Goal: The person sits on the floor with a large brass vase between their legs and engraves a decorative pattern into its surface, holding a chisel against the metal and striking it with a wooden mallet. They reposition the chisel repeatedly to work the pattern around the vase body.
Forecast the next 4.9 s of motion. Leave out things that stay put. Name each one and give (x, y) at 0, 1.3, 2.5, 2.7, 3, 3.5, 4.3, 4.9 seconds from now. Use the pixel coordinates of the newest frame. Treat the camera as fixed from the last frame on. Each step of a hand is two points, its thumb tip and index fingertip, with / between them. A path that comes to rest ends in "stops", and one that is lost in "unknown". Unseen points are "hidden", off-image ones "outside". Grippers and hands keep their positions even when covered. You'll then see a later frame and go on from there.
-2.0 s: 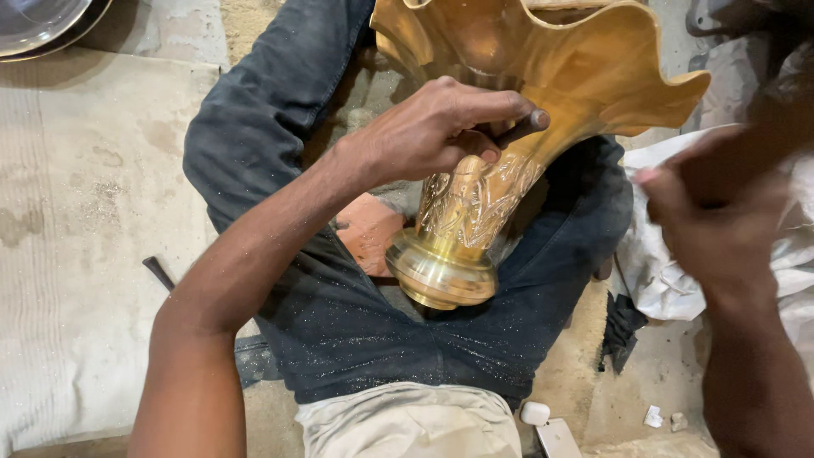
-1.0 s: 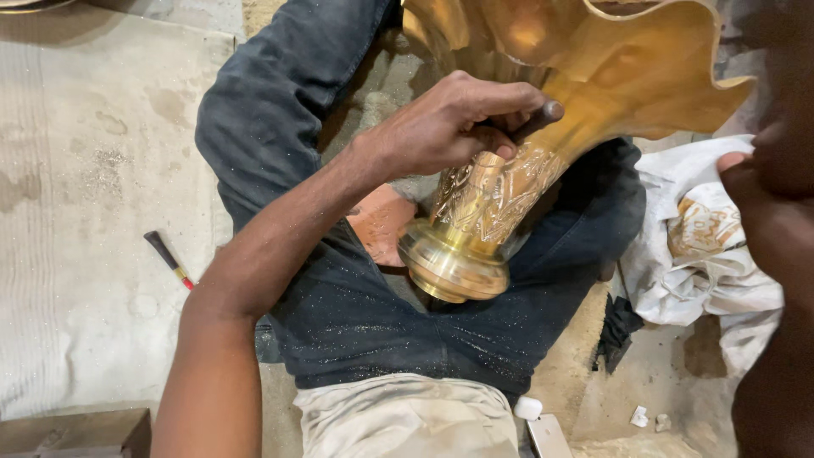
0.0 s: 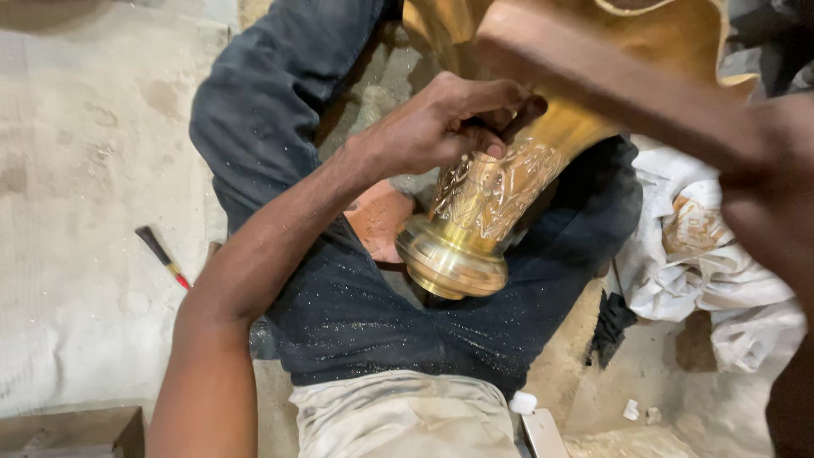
engraved brass vase with fluted rim: (515, 142) (522, 130) (548, 151) stops
small metal engraving chisel: (523, 117) outside (477, 108) (479, 106) (485, 101) (494, 93) (508, 99) (514, 112)
flat wooden mallet stick: (617, 87) (570, 206) (564, 90) (524, 79) (530, 23) outside (572, 49) (580, 71)
left hand: (507, 141)/(537, 106) outside (512, 120)/(497, 90) (512, 115)/(497, 91) (514, 114)/(501, 94) (523, 106)/(506, 70) (531, 122)/(519, 94) (531, 130)/(523, 99)
right hand: (692, 165)/(709, 161) (495, 276)/(504, 229) (647, 153)/(672, 140) (667, 112)/(695, 91) (695, 73)/(723, 25) (712, 79)/(742, 22) (716, 104)/(734, 64) (719, 107)/(733, 84)

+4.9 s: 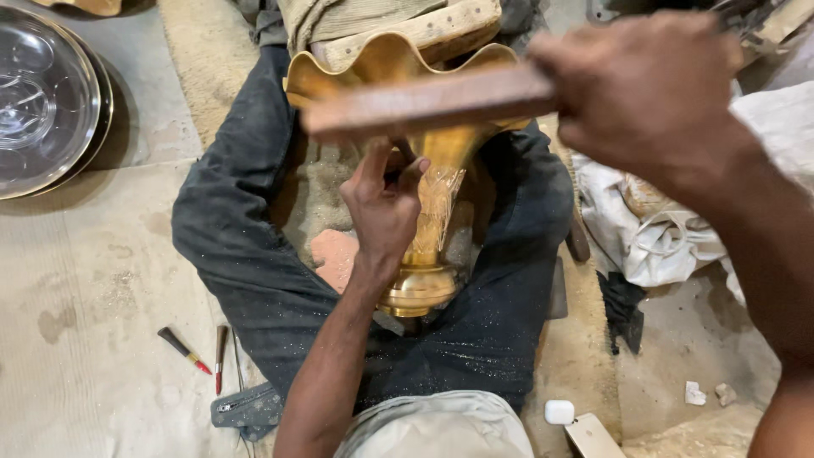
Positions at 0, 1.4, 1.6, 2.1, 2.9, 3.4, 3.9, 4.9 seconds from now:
small metal engraving chisel: (404, 150) (399, 151) (399, 155) (402, 161) (400, 170) (403, 172) (287, 156) (303, 157)
flat wooden mallet stick: (435, 104) (426, 105) (477, 39) (476, 56) (523, 89) (514, 91) (500, 140) (556, 202)
left hand: (425, 159)/(406, 138) (418, 165)/(407, 146) (421, 167)/(405, 146) (422, 171)/(405, 149) (422, 180)/(408, 161) (426, 185)/(411, 165) (316, 153)/(281, 140) (319, 155)/(297, 121)
right hand: (549, 92)/(551, 73) (542, 117)/(536, 98) (538, 113)/(543, 95) (544, 129)/(542, 108) (537, 145)/(540, 111) (553, 143)/(553, 117) (560, 192)/(564, 180) (511, 228)/(518, 219)

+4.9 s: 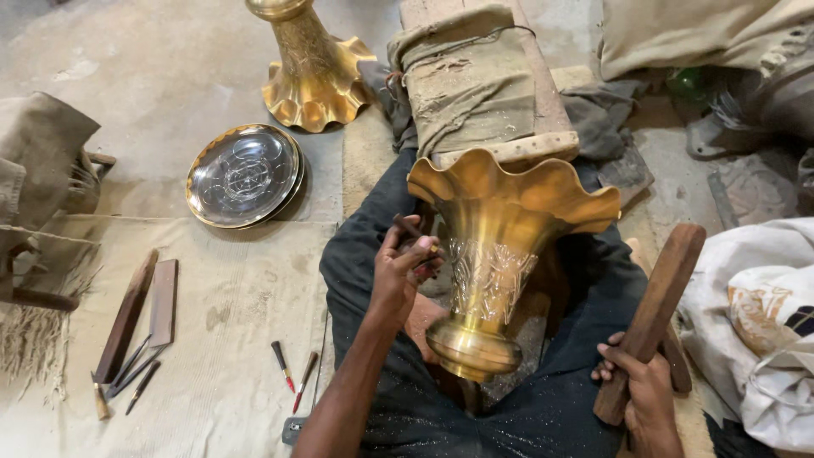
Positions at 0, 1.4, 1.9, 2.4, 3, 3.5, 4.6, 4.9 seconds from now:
small metal engraving chisel: (416, 237) (455, 214) (462, 213) (463, 213) (462, 222) (473, 226) (474, 217) (474, 215)
flat wooden mallet stick: (651, 321) (648, 319) (645, 317) (642, 315) (684, 254) (536, 210) (524, 142) (522, 186)
left hand: (428, 236)/(418, 211) (469, 229)/(464, 198) (482, 225)/(476, 198) (484, 223)/(477, 198) (483, 233)/(475, 207) (500, 230)/(493, 221) (497, 227)/(489, 199) (499, 219)/(494, 193)
right hand: (598, 337)/(607, 331) (597, 340)/(607, 332) (594, 339)/(606, 333) (590, 336)/(603, 331) (630, 315)/(661, 312) (611, 231)/(606, 196) (605, 205)/(604, 172) (604, 204)/(599, 179)

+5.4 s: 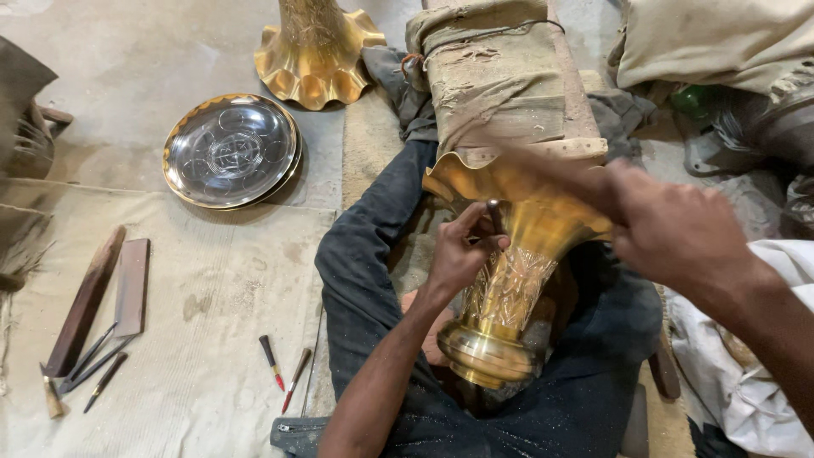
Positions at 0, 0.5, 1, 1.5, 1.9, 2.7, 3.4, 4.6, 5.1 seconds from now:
small metal engraving chisel: (496, 218) (494, 230) (493, 232) (493, 241) (493, 237) (492, 244) (494, 251) (500, 275) (502, 240)
flat wooden mallet stick: (553, 172) (543, 173) (533, 178) (573, 166) (525, 185) (531, 166) (530, 216) (561, 247) (656, 256)
left hand: (524, 223)/(517, 203) (515, 237)/(506, 218) (514, 242)/(501, 221) (517, 244)/(499, 218) (513, 248)/(496, 218) (513, 251)/(499, 230) (514, 257)/(499, 238) (523, 279)/(510, 271) (524, 264)/(521, 232)
right hand: (622, 213)/(621, 194) (622, 232)/(624, 210) (615, 214)/(608, 196) (615, 219)/(619, 185) (618, 208)/(621, 180) (617, 206)/(622, 183) (642, 212)/(654, 202) (691, 256)/(704, 240) (624, 335)/(662, 304)

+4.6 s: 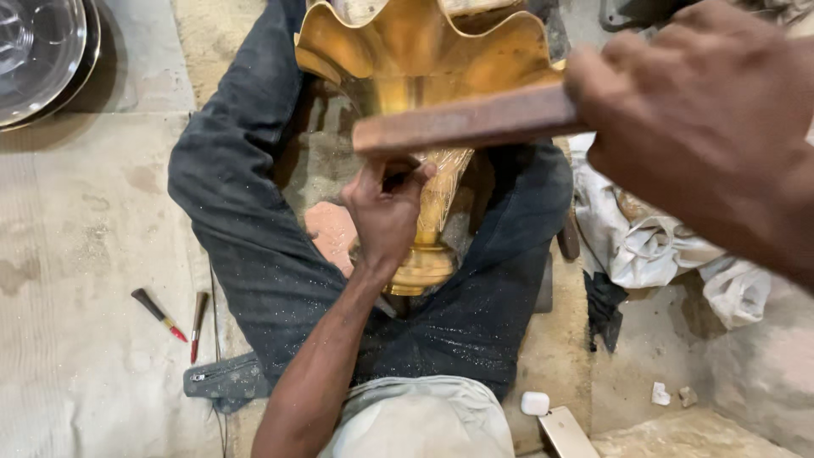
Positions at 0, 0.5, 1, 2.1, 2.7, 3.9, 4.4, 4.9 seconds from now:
engraved brass vase with fluted rim: (435, 155) (435, 155) (435, 155) (435, 155) (435, 155) (435, 155) (411, 141) (408, 141)
small metal engraving chisel: (404, 165) (401, 120) (465, 186) (466, 199) (463, 202) (502, 154) (315, 179) (332, 183)
flat wooden mallet stick: (471, 122) (571, 120) (488, 262) (502, 262) (537, 283) (514, 265) (626, 47) outside
left hand: (431, 166)/(415, 159) (430, 149)/(424, 107) (434, 182)/(468, 181) (445, 193)/(462, 193) (440, 198)/(471, 203) (474, 159)/(502, 157) (321, 178)/(317, 174) (341, 166)/(357, 171)
right hand: (610, 117)/(626, 94) (536, 213)/(572, 175) (469, 307)/(463, 298) (462, 308)/(457, 295) (468, 307)/(458, 309) (462, 301)/(471, 285) (535, 125)/(578, 73) (501, 91)/(547, 50)

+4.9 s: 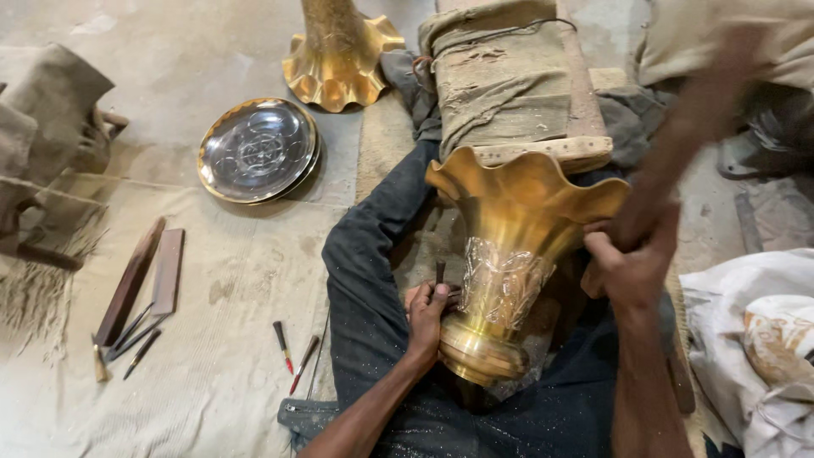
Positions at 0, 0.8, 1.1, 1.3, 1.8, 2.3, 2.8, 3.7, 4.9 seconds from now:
small metal engraving chisel: (439, 277) (543, 238) (549, 246) (545, 246) (545, 240) (546, 241) (543, 241) (547, 248) (545, 252)
flat wooden mallet stick: (674, 153) (646, 254) (607, 228) (594, 222) (594, 222) (634, 221) (665, 227) (616, 238) (607, 257)
left hand: (449, 265)/(461, 272) (539, 255)/(554, 224) (541, 260)/(560, 231) (536, 257)/(560, 230) (536, 255)/(557, 226) (533, 256)/(556, 230) (511, 251)/(550, 226) (531, 260)/(560, 232) (519, 257)/(556, 241)
right hand: (596, 226)/(641, 198) (603, 312)/(640, 308) (600, 288)/(636, 277) (615, 275)/(638, 261) (620, 275)/(635, 264) (617, 278)/(629, 259) (611, 282)/(630, 260) (609, 299)/(630, 287) (617, 319)/(633, 293)

